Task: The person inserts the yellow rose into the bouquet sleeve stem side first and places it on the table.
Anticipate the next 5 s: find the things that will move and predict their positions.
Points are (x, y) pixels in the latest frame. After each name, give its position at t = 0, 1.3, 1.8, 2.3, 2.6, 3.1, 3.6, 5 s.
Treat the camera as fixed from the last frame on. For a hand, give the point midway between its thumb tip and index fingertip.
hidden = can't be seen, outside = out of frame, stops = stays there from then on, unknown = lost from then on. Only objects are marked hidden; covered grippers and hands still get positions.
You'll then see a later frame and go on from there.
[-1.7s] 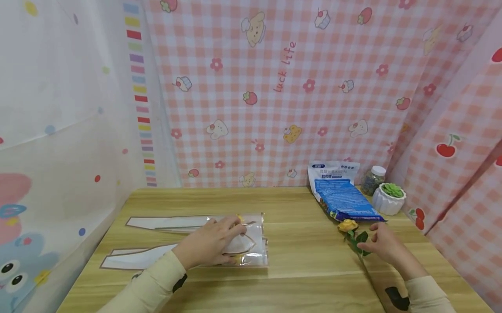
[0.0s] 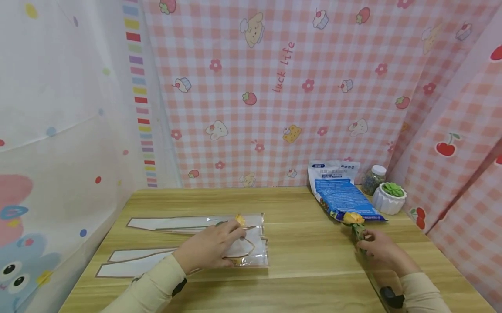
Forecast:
yellow rose: (360, 236) (361, 214) (363, 208) (365, 204) (363, 201) (356, 196) (344, 197) (301, 208)
right hand: (352, 236) (353, 209) (355, 201) (355, 198) (353, 195) (347, 194) (335, 195) (315, 196)

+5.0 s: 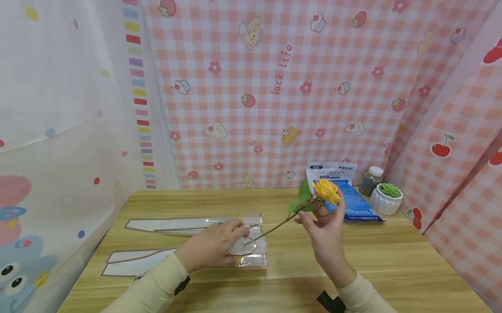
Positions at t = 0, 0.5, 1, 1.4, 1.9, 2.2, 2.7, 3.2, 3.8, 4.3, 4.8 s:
yellow rose: (300, 208) (294, 212) (286, 218) (283, 224) (273, 222) (274, 223) (267, 227) (261, 231) (258, 232) (254, 233) (249, 240)
right hand: (313, 196) (310, 197) (306, 204) (304, 205) (301, 208) (303, 205) (297, 210) (288, 216) (284, 221) (278, 226) (272, 228)

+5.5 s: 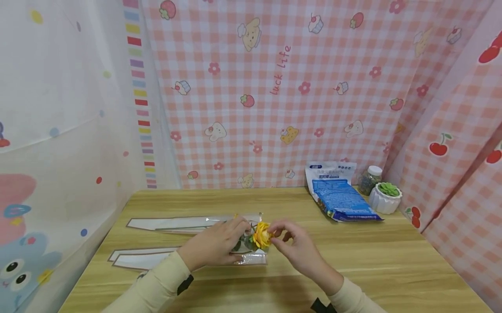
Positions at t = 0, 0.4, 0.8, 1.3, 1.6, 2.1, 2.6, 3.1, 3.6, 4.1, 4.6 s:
yellow rose: (246, 240) (245, 238) (243, 238) (240, 241) (239, 244) (241, 241) (227, 225) (238, 193) (223, 195) (215, 199) (214, 198)
clear bouquet sleeve: (185, 250) (186, 250) (188, 248) (189, 248) (188, 247) (189, 246) (210, 229) (227, 195) (210, 197) (201, 201) (200, 200)
left hand: (246, 243) (249, 236) (251, 232) (252, 233) (253, 233) (254, 233) (226, 220) (188, 206) (175, 216) (171, 228) (175, 228)
right hand: (267, 232) (263, 231) (257, 232) (249, 233) (249, 242) (248, 237) (268, 215) (277, 191) (257, 192) (252, 195) (249, 218)

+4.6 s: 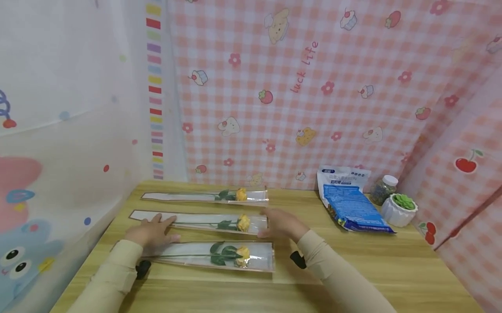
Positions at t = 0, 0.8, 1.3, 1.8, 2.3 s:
left hand: (181, 223) (176, 244) (181, 242) (184, 240) unknown
right hand: (257, 220) (262, 231) (256, 244) (259, 226) unknown

